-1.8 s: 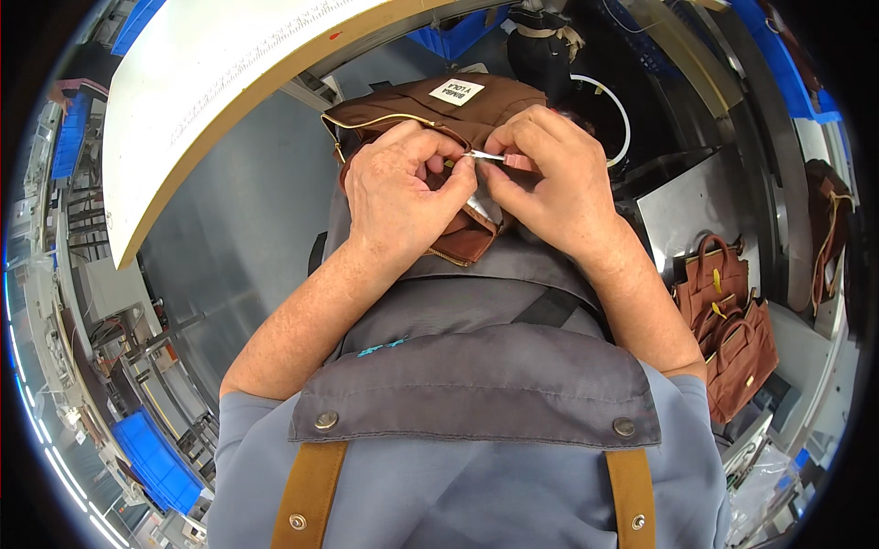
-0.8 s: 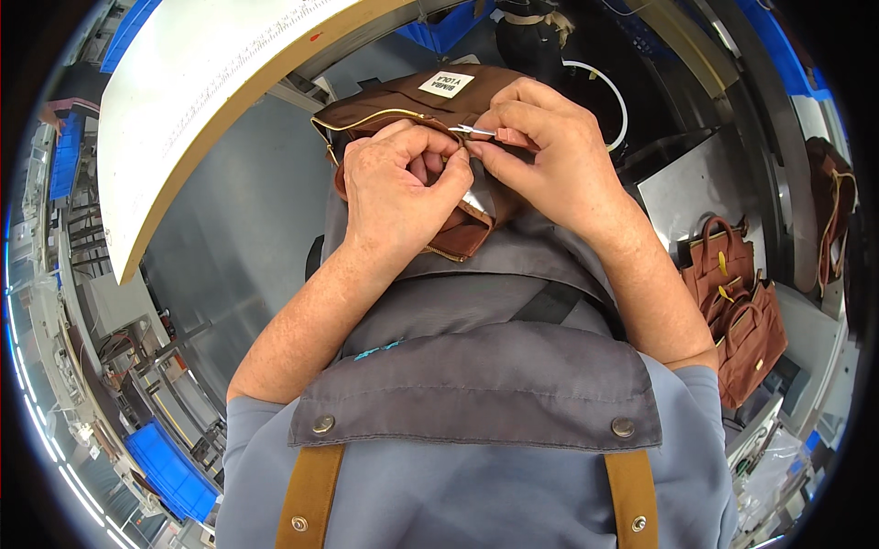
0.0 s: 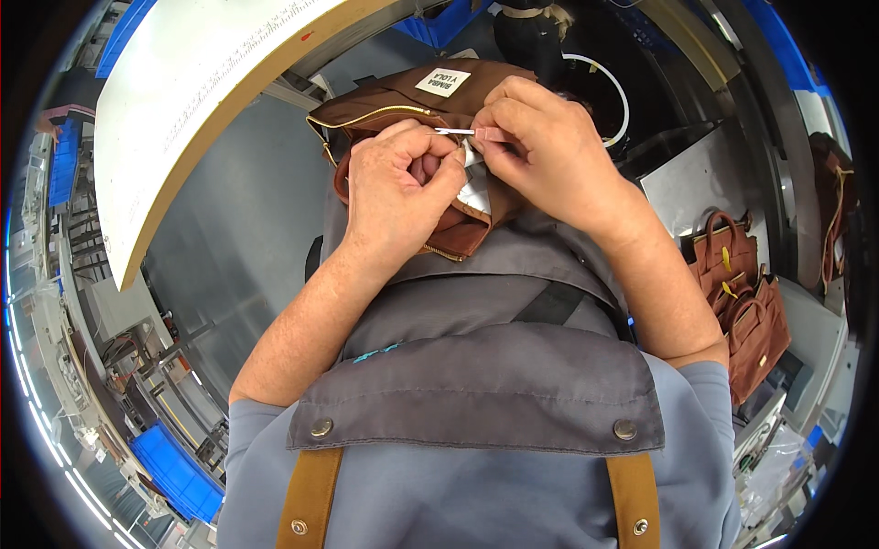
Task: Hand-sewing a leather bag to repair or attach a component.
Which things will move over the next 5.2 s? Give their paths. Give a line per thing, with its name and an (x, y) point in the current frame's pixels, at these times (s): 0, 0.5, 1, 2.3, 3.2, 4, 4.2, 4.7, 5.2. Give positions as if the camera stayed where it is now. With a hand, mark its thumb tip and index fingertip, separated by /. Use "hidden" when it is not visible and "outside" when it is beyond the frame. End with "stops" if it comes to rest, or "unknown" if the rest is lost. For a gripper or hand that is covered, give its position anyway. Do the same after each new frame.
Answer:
brown zippered bag with white label: (439, 113) (440, 110) (440, 110) (429, 116) (429, 115) (428, 102) (429, 103) (455, 172) (458, 168)
pink-handled seam ripper: (479, 133) (482, 133) (466, 134) (467, 138) (486, 157) (480, 119) (469, 118) (467, 105) (482, 82)
left hand: (458, 160)/(448, 166) (455, 154)/(447, 155) (446, 156)/(438, 160) (438, 165)/(433, 162) (458, 158)/(441, 152) (453, 146)/(441, 144) (451, 149)/(438, 146) (421, 153)/(396, 147) (438, 154)/(408, 157)
right hand: (484, 141)/(493, 130) (477, 145)/(476, 132) (469, 140)/(478, 131) (464, 160)/(462, 140) (485, 158)/(479, 136) (479, 124)/(469, 105) (471, 127)/(458, 107) (468, 127)/(462, 113) (473, 133)/(464, 113)

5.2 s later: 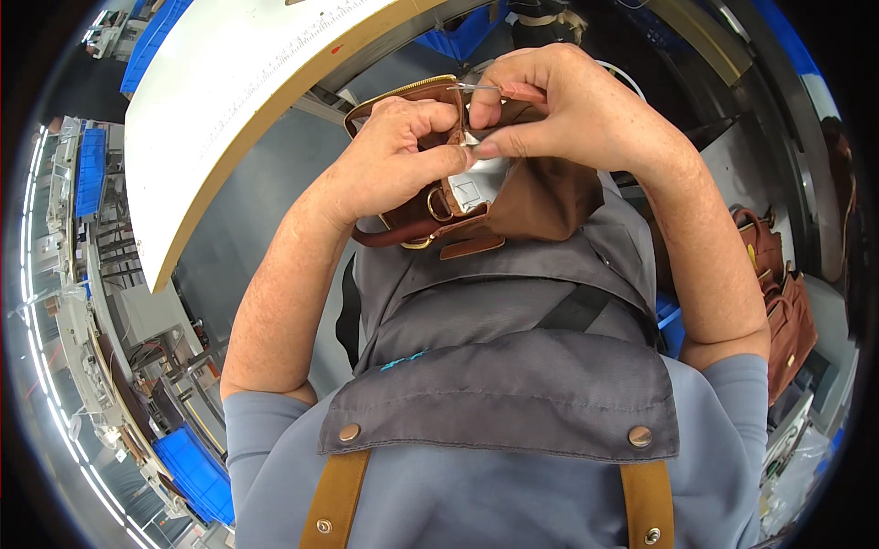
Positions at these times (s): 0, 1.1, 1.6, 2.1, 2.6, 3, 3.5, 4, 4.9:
brown zippered bag with white label: (488, 172) (495, 155) (500, 155) (503, 167) (508, 185) (505, 200) (469, 138) (447, 149) (440, 163)
pink-handled seam ripper: (505, 89) (491, 77) (497, 85) (487, 120) (495, 155) (500, 182) (513, 139) (503, 191) (474, 152)
left hand: (468, 159)/(440, 163) (474, 148)/(483, 140) (480, 143)/(456, 148) (475, 145)/(470, 143) (462, 168)/(458, 170) (467, 194)/(454, 194) (467, 173)/(465, 166) (436, 182)/(433, 187) (415, 183)/(437, 194)
right hand: (500, 138)/(491, 120) (491, 117)/(491, 112) (497, 122)/(498, 111) (495, 126)/(498, 117) (507, 149)/(521, 142) (509, 178)/(526, 165) (486, 163)/(499, 148) (471, 190)/(487, 174) (477, 165)/(496, 151)

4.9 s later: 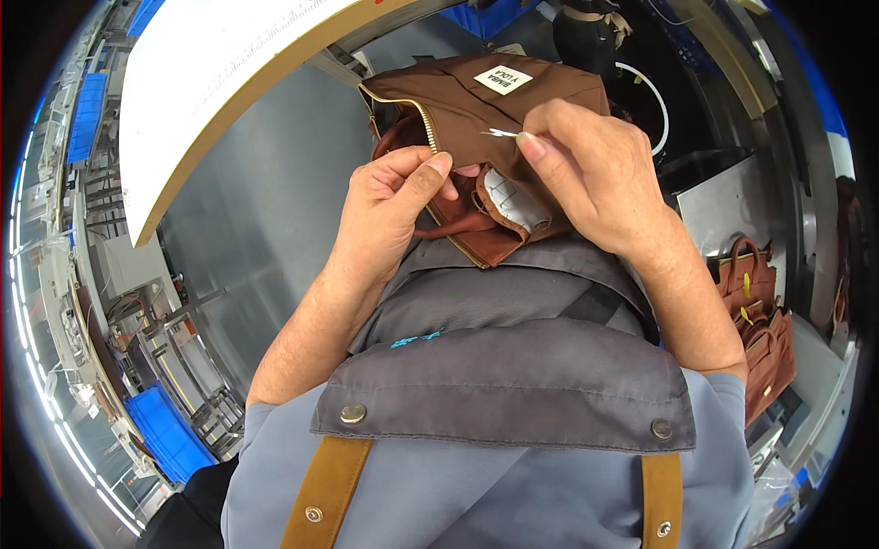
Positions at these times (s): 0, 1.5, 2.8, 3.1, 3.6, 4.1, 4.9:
pink-handled seam ripper: (516, 136) (524, 181) (543, 153) (526, 192) stops
left hand: (444, 158)/(464, 172) (473, 177)/(487, 181) (485, 191)/(501, 193) (483, 190)/(497, 199) (485, 188)/(496, 199) (488, 184)/(504, 200) (479, 184)/(493, 204)
right hand: (518, 150)/(538, 139) (552, 211)/(540, 182) (550, 170)/(547, 173) (541, 208)/(539, 198) (543, 215)/(540, 194) (529, 209)/(531, 198) (538, 209)/(534, 194)

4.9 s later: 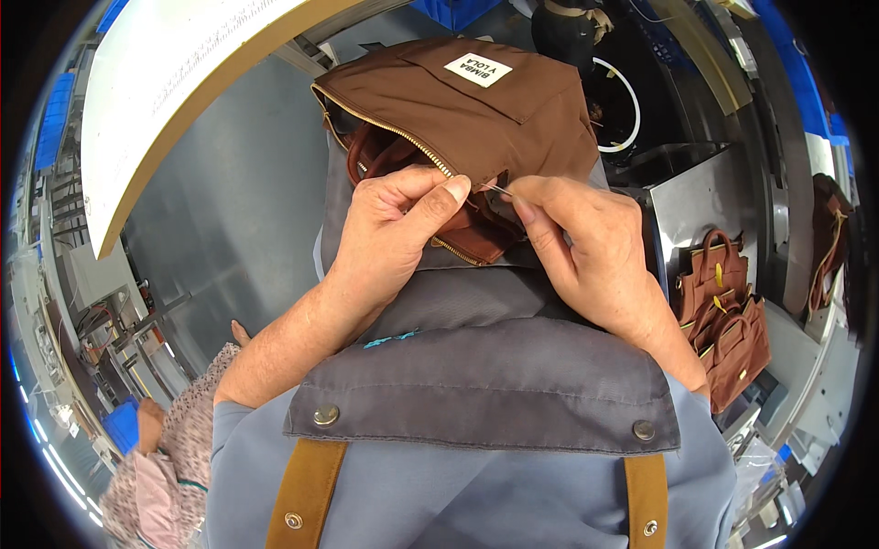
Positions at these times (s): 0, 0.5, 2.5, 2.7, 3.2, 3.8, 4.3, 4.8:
brown zippered bag with white label: (464, 140) (465, 141) (461, 131) (465, 129) (462, 129) (461, 119) stops
pink-handled seam ripper: (505, 194) (499, 192) (512, 170) (514, 177) (510, 176) (523, 140) (512, 146) (510, 185)
left hand: (459, 184)/(472, 204) (459, 190)/(467, 202) (469, 179)/(462, 186) (461, 179)/(461, 185) (469, 180)/(466, 199) (464, 173)/(468, 189) (473, 164)/(477, 179) (464, 162)/(480, 192)
right hand: (521, 210)/(518, 195) (528, 210)/(516, 190) (498, 179)/(493, 161) (497, 175)/(494, 158) (491, 176)/(491, 161) (483, 161)/(494, 142) (493, 156)/(488, 140) (486, 172)/(484, 153)

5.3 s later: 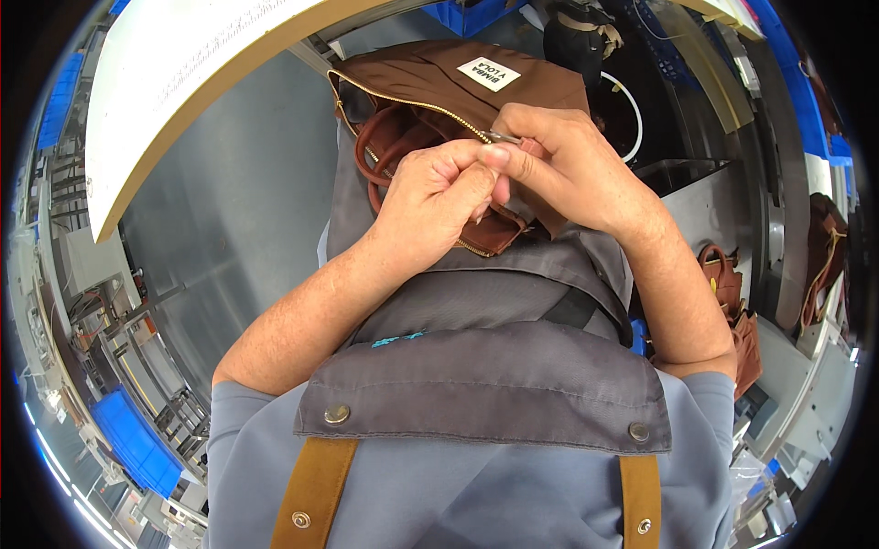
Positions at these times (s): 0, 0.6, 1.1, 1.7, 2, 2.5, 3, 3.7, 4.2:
brown zippered bag with white label: (475, 118) (472, 117) (468, 114) (450, 114) (445, 108) (452, 111) stops
pink-handled seam ripper: (519, 141) (528, 143) (537, 120) (555, 109) (547, 105) hidden hidden hidden hidden
left hand: (492, 161)/(500, 196) (483, 166)/(478, 206) (493, 149)/(494, 183) (479, 147)/(488, 191) (465, 139)/(459, 186) (455, 147)/(455, 183) (468, 138)/(465, 188) (477, 136)/(463, 172) (489, 148)/(462, 186)
right hand: (482, 156)/(520, 159) (485, 142)/(522, 165) (483, 124)/(509, 166) (491, 109)/(510, 165) (494, 105)/(506, 158) (464, 145)/(494, 165) (497, 105)/(517, 151) (468, 140)/(468, 127) (494, 125)/(507, 118)

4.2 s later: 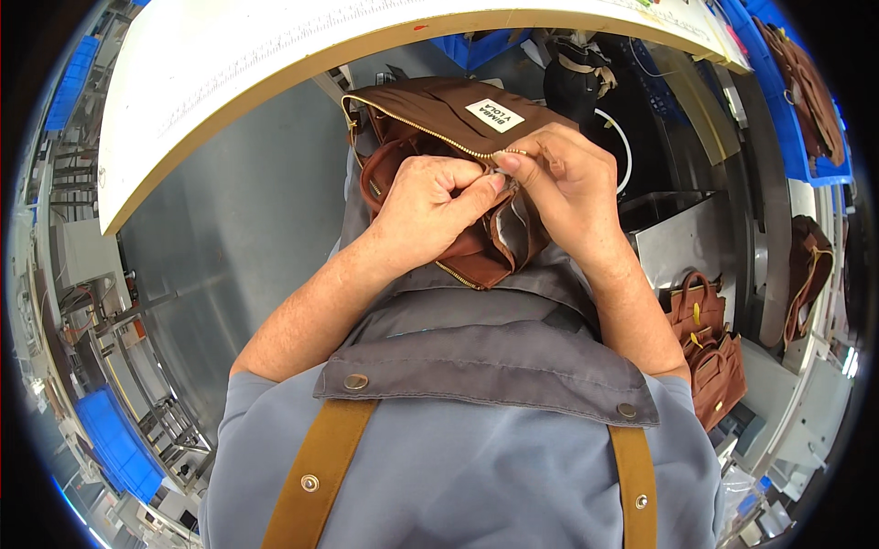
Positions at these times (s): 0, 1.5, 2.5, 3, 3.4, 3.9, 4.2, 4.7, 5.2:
brown zippered bag with white label: (470, 144) (471, 155) (480, 157) stops
pink-handled seam ripper: hidden (555, 177) (529, 219) (529, 212) (527, 208) (526, 202) (526, 201) (536, 205) (545, 209)
left hand: (496, 181)/(469, 214) (497, 183)/(501, 202) (498, 182)/(507, 197) (502, 179)/(506, 194) (503, 181)/(507, 196) (505, 179)/(510, 194) (498, 182)/(508, 197) (498, 182)/(508, 196) (494, 184)/(501, 189)
right hand: (502, 161)/(513, 156) (516, 189)/(530, 205) (535, 234)/(541, 254) (531, 226)/(543, 249) (530, 222)/(540, 242) (525, 215)/(530, 230) (526, 213)/(535, 223) (533, 215)/(548, 182) (527, 212)/(526, 187)

